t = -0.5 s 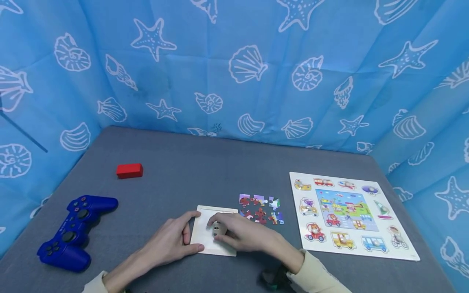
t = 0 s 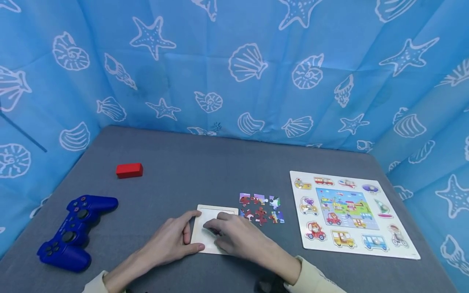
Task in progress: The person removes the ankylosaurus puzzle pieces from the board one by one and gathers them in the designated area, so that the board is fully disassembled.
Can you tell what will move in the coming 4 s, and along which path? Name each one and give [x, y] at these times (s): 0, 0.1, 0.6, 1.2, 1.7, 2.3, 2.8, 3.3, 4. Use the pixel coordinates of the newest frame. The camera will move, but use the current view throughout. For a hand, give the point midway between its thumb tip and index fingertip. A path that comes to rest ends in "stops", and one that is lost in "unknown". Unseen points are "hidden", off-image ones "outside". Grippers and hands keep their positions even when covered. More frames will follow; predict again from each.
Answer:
white and dark red jigsaw piece: [212, 234] [211, 235] [212, 234] [208, 235] [253, 225] [264, 236] hidden hidden hidden
right hand: [215, 234] [213, 236] [215, 235] [212, 236] [256, 227] [266, 237] [255, 227] [229, 226] [225, 225]

